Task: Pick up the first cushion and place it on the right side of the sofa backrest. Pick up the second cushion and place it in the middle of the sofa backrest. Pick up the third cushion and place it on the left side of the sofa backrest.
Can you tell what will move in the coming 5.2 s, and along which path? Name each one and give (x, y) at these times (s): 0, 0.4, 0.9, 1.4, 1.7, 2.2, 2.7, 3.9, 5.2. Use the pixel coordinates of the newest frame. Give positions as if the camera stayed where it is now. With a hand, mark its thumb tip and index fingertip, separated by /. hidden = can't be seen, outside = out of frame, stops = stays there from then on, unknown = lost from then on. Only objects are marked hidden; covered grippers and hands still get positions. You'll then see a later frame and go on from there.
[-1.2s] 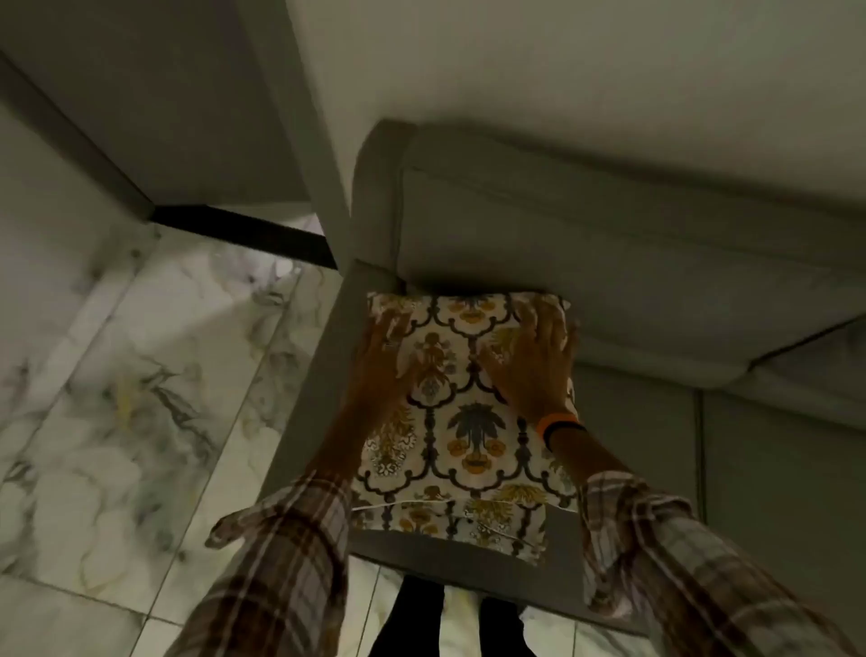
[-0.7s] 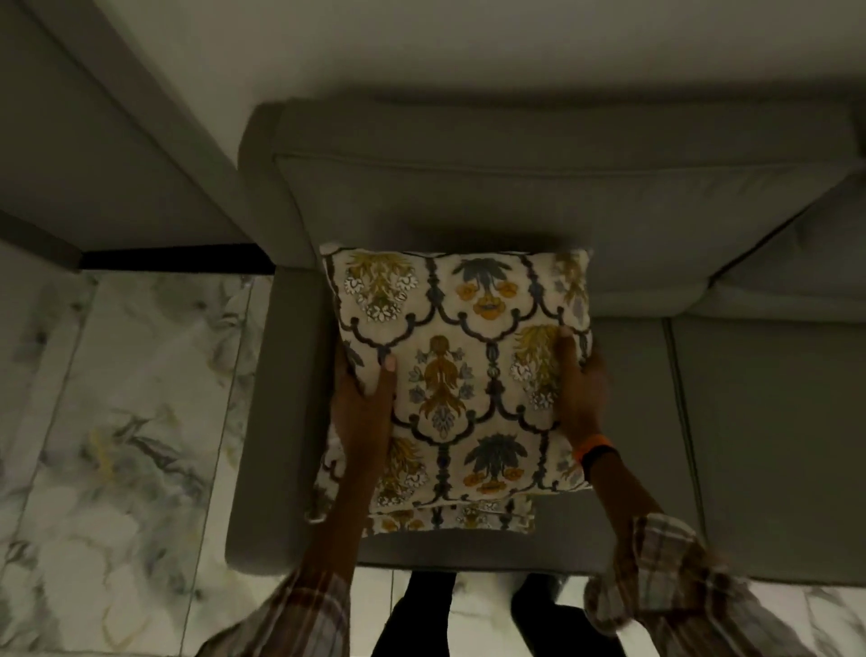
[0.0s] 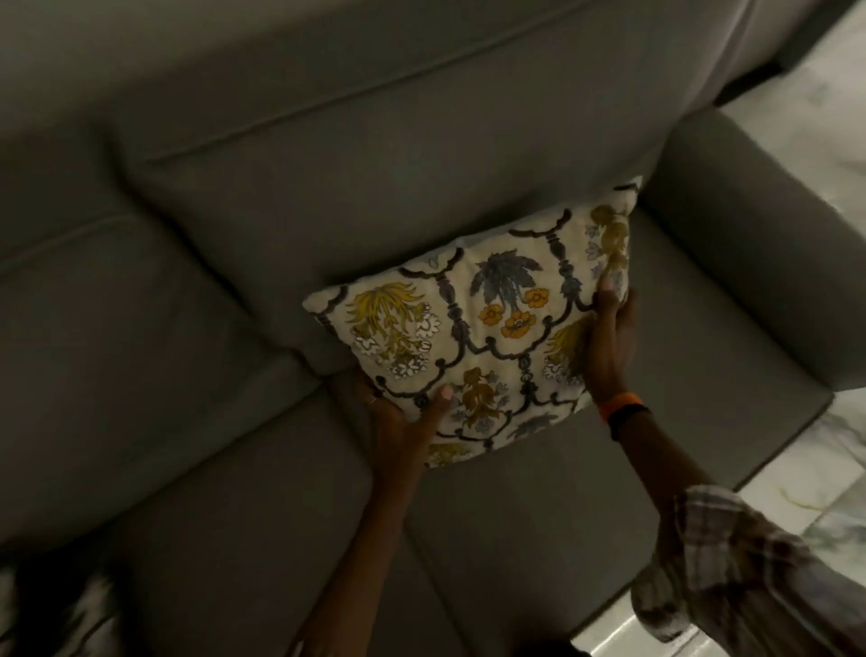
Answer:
floral patterned cushion: (483, 336) (669, 204) (678, 197) (528, 353) stops
floral patterned cushion: outside outside outside outside outside outside (171, 588) (401, 362) (401, 362)
left hand: (456, 393)/(382, 354) (628, 279)/(559, 245) (624, 277)/(568, 239) (390, 461)/(356, 410) (78, 634)/(20, 581) outside outside (240, 530)/(173, 501) outside
right hand: (608, 273)/(617, 277) (767, 170)/(746, 181) (721, 220)/(723, 224) (391, 450)/(426, 400) (84, 633)/(168, 527) outside (103, 631)/(153, 574) (339, 493)/(400, 454) outside

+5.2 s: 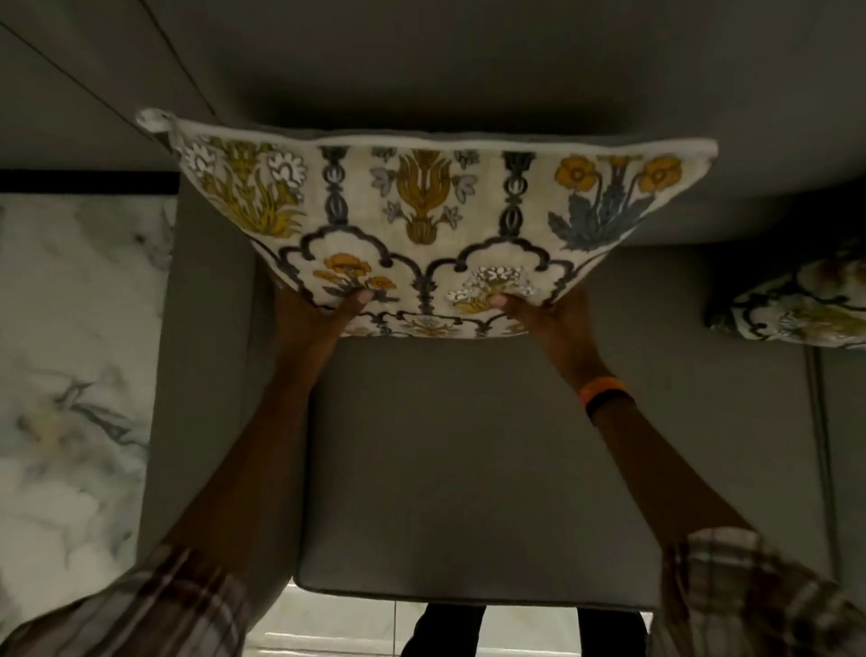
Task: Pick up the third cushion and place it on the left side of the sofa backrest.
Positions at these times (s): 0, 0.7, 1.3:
floral patterned cushion: (426, 230) (448, 246) hidden
left hand: (371, 292)/(313, 253) (670, 424)/(638, 372) outside
right hand: (485, 293)/(522, 259) (646, 405)/(691, 354) outside

